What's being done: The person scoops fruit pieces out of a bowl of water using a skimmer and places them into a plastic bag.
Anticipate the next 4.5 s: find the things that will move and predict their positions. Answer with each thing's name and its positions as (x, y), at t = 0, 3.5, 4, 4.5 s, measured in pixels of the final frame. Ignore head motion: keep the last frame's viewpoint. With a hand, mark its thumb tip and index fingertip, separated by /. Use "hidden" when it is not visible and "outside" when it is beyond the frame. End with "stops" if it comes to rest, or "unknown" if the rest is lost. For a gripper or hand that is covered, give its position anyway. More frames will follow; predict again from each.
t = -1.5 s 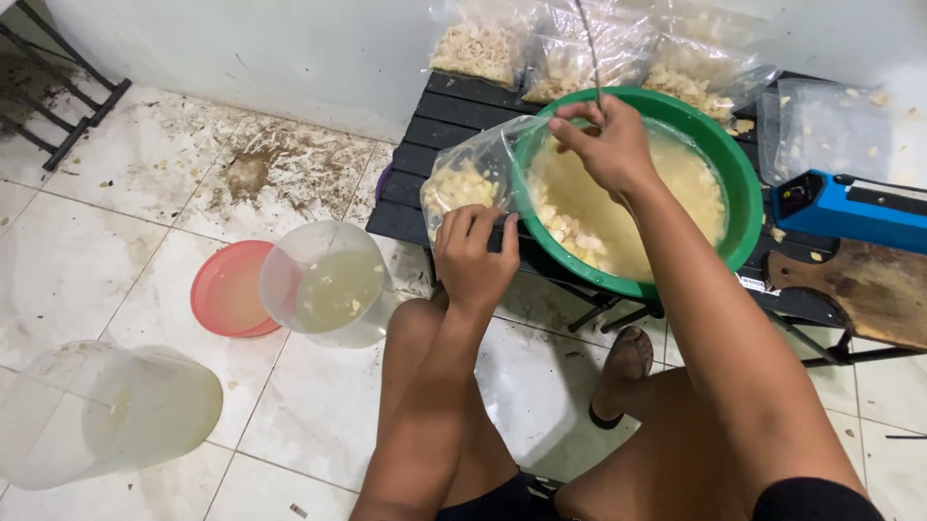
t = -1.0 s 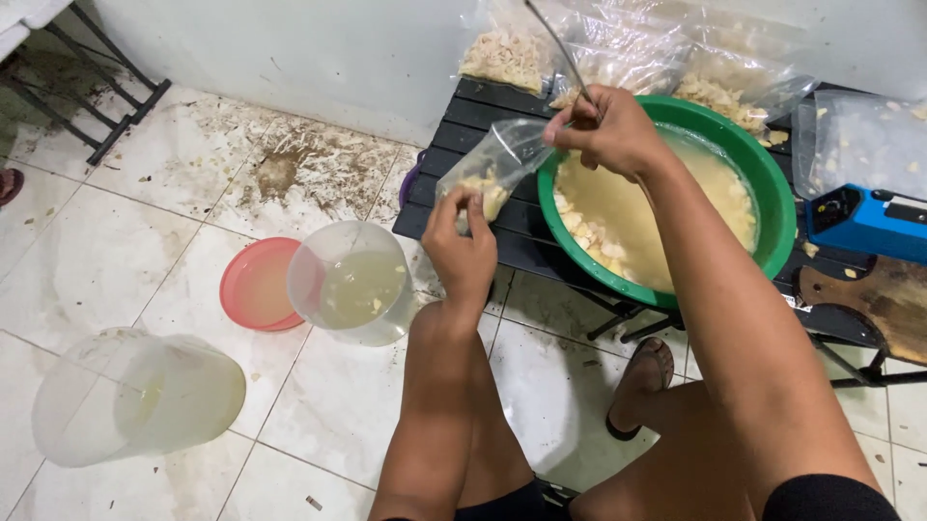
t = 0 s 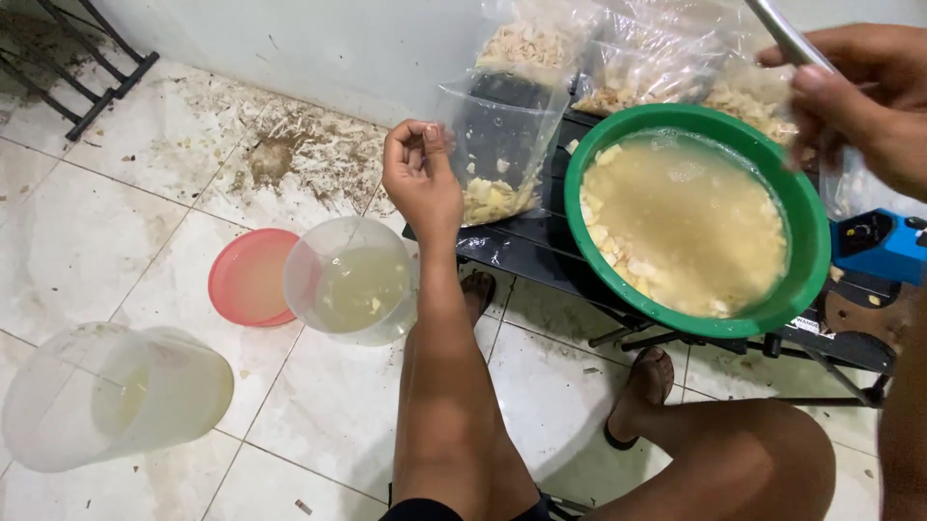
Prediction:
left hand: (429, 129)/(429, 129) (432, 119)/(430, 109) (421, 117)/(421, 106) (415, 115)/(417, 107)

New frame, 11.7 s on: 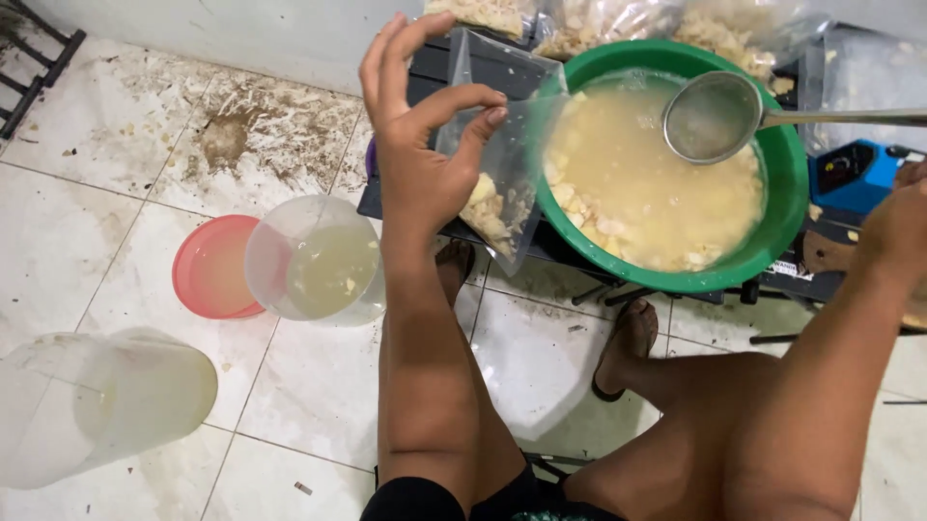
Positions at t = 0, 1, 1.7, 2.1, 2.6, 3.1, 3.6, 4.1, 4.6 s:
clear plastic bag with fruit pieces: (507, 162) (531, 151) (538, 145) stops
metal skimmer: (804, 117) (793, 147) (776, 167) (825, 138) (771, 133) (741, 143) (734, 154) stops
right hand: outside/(919, 195) (908, 154)/(876, 157) (905, 159)/(878, 165) outside/(901, 169) (847, 165)/(824, 157) (837, 147)/(819, 150) (833, 154)/(821, 156) (845, 164)/(837, 162) (846, 154)/(837, 156)

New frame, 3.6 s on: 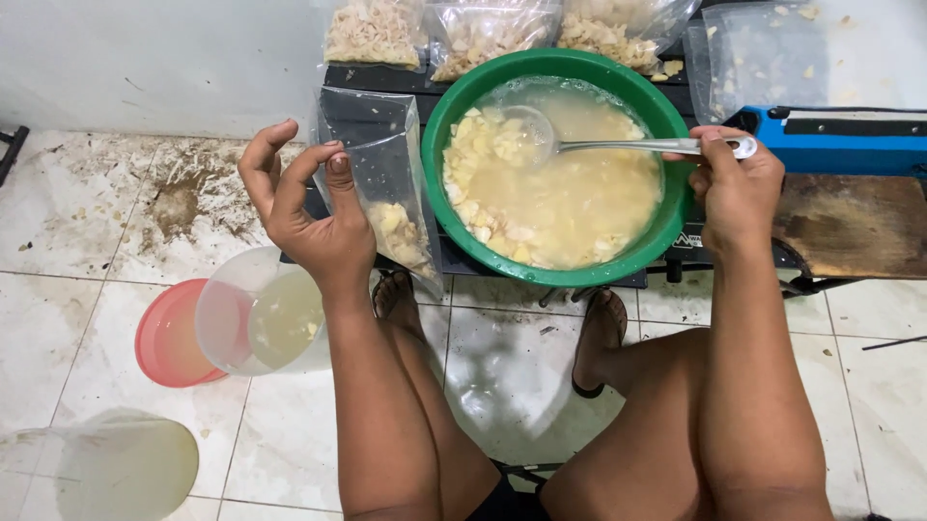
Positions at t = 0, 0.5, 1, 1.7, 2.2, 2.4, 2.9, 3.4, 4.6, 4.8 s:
metal skimmer: (620, 145) (624, 150) (624, 150) (624, 151) (621, 149) (621, 149) (628, 147) (630, 157) (625, 165) (629, 166)
right hand: (704, 130)/(694, 134) (720, 138)/(711, 137) (715, 128)/(708, 131) (712, 139)/(704, 137) (711, 135)/(707, 136) (709, 138)/(705, 138) (728, 133)/(721, 133) (727, 133)/(720, 139) (717, 143)/(713, 143) (726, 141)/(720, 141)

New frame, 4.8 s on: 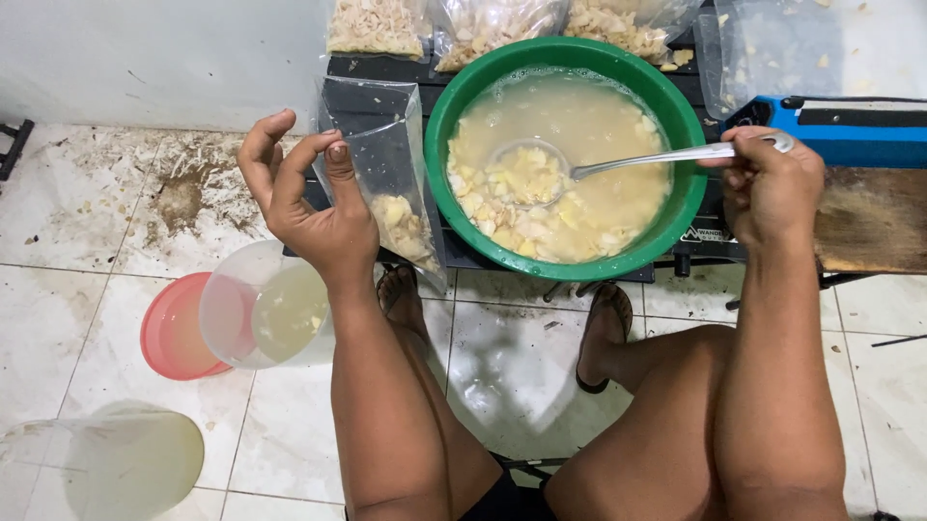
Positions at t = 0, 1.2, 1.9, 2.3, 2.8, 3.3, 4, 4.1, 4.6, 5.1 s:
metal skimmer: (634, 161) (643, 139) (627, 141) (624, 141) (635, 140) (634, 140) (638, 141) (637, 140) (661, 104) (669, 111)
right hand: (734, 136)/(729, 135) (743, 128)/(740, 127) (723, 130)/(717, 130) (725, 130)/(718, 130) (738, 127)/(731, 127) (732, 130)/(728, 129) (740, 129)/(732, 128) (743, 128)/(735, 127) (781, 113)/(771, 109) (787, 115)/(777, 113)

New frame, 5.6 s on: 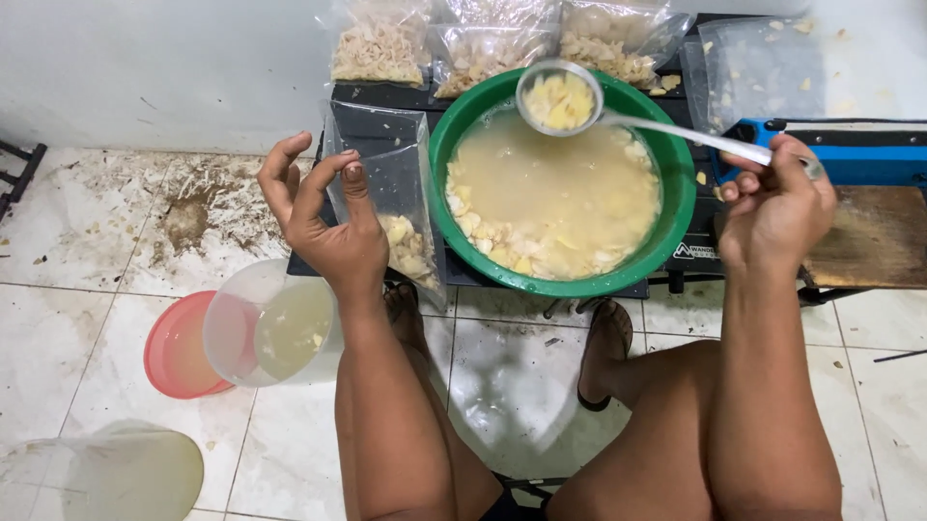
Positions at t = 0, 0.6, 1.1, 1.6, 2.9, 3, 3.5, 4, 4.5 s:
metal skimmer: (662, 127) (670, 113) (659, 131) (666, 131) (671, 140) (682, 114) (684, 117) (672, 138) (684, 130)
right hand: (775, 147)/(772, 143) (792, 148)/(787, 142) (775, 146)/(771, 145) (784, 143)/(778, 142) (794, 139)/(789, 140) (819, 141)/(803, 137) (826, 138)/(813, 136) (802, 144)/(794, 144) (811, 150)/(807, 149)

